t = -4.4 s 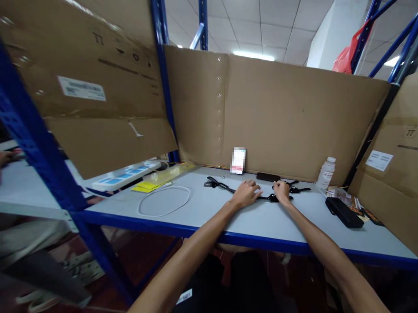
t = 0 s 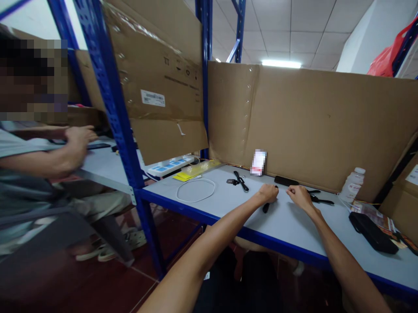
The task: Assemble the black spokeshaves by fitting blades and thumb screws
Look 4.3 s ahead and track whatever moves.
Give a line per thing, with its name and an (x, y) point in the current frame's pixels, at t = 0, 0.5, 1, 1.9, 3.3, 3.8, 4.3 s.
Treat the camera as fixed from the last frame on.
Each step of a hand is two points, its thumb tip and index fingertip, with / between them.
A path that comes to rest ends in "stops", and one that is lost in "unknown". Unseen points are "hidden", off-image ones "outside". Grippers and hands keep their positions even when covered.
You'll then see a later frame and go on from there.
left hand: (278, 199)/(276, 193) (272, 197)/(270, 193) (266, 198)/(264, 198) (271, 198)/(267, 198) (268, 199)/(268, 197) (266, 199)/(268, 200) (266, 201)/(266, 203)
right hand: (287, 191)/(287, 193) (278, 200)/(278, 200) (278, 201)/(277, 203) (278, 200)/(276, 202) (278, 201)/(277, 203) (276, 204)/(275, 207) (278, 209)/(273, 205)

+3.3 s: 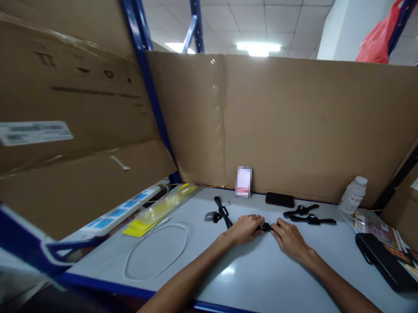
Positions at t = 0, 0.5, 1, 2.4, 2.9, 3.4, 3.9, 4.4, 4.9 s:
black spokeshave: (266, 227) (266, 232) (265, 236) (267, 233) (268, 231) (265, 232) (271, 225) stops
black spokeshave: (313, 221) (313, 221) (313, 221) (313, 221) (313, 221) (313, 221) (313, 221) (310, 223) (302, 226)
black blade cap: hidden hidden hidden hidden hidden (262, 235) (264, 238) (226, 233) (226, 233)
steel spokeshave blade: hidden hidden hidden hidden hidden hidden (267, 231) (246, 224) (229, 217)
left hand: (261, 232)/(261, 229) (259, 232)/(261, 233) (259, 235)/(260, 238) (261, 233)/(264, 232) (263, 233)/(260, 235) (252, 227)/(256, 227) (263, 232)/(269, 232) (239, 228)/(247, 228) (274, 247)/(279, 230)
right hand: (273, 231)/(273, 234) (272, 237)/(271, 240) (275, 241)/(269, 237) (274, 236)/(271, 240) (274, 235)/(271, 239) (275, 236)/(273, 239) (280, 232)/(279, 235) (315, 223)/(310, 220) (305, 231)/(300, 222)

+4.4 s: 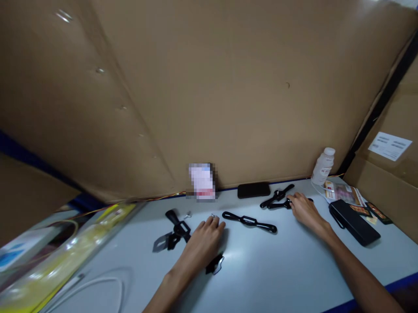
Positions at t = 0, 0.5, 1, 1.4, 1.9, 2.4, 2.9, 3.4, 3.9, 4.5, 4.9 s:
black spokeshave: (249, 222) (250, 222) (206, 259) (201, 242) stops
black spokeshave: (289, 204) (281, 211) (255, 229) (252, 242) (253, 250) (255, 253) (249, 249) (246, 248) stops
steel spokeshave blade: (217, 232) (193, 231) stops
left hand: (210, 238)/(221, 233) (255, 247)/(258, 225) (227, 226)/(216, 239) (250, 239)/(244, 241) (251, 242)/(244, 251) (250, 249)/(246, 255) (248, 244)/(244, 242) (242, 241)/(241, 240) (243, 241)/(243, 240) (246, 246)/(243, 243) (240, 246)/(241, 243)
right hand: (293, 203)/(288, 200) (284, 215)/(278, 206) (263, 233)/(256, 219) (256, 246)/(255, 244) (264, 247)/(262, 247) (260, 262)/(259, 258) (257, 255)/(258, 249) (255, 255)/(257, 253) stops

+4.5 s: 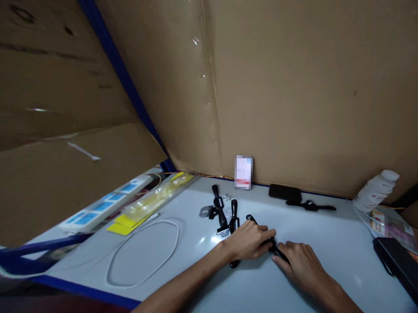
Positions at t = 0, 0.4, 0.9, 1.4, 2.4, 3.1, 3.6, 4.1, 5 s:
left hand: (269, 245)/(267, 241) (264, 242)/(265, 240) (267, 237)/(268, 236) (269, 240)/(269, 243) (269, 244)/(266, 245) (268, 235)/(265, 238) (271, 237)/(266, 238) (270, 240)/(266, 239) (253, 215)/(249, 221)

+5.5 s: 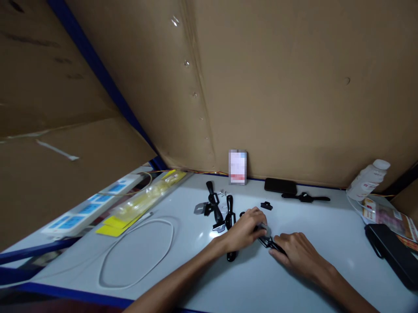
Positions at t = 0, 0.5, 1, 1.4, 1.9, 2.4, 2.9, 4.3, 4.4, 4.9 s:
black spokeshave: (266, 241) (269, 242) (254, 224) (235, 234) (233, 226) stops
black spokeshave: (305, 197) (306, 197) (302, 208) (284, 213) (276, 224) (279, 229) (275, 230) stops
black blade cap: (266, 205) (266, 205) (257, 206) (243, 207) (243, 212) (243, 216) stops
steel spokeshave blade: (265, 229) (258, 227) (250, 226) (244, 224) (244, 224) (244, 224) (244, 224) hidden hidden hidden
left hand: (266, 229)/(265, 228) (272, 233)/(276, 209) (253, 216)/(264, 211) (249, 207)/(250, 210) (273, 222)/(267, 219) (275, 220)/(272, 222) (274, 225)/(270, 229) (272, 222)/(272, 220) (269, 220)/(268, 220) (272, 220)/(271, 220)
right hand: (271, 249)/(276, 250) (310, 204)/(308, 193) (313, 211)/(308, 208) (296, 218)/(292, 219) (285, 228)/(281, 228) (280, 234)/(280, 233) (278, 237)/(278, 238) stops

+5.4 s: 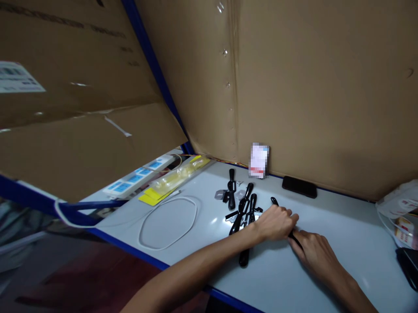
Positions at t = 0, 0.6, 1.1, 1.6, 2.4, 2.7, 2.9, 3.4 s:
left hand: (290, 226)/(290, 222) (288, 227)/(289, 226) (284, 223)/(280, 224) (287, 225)/(278, 229) (288, 223)/(278, 227) (283, 230)/(286, 228) (280, 229)/(282, 228) (283, 214)/(278, 218)

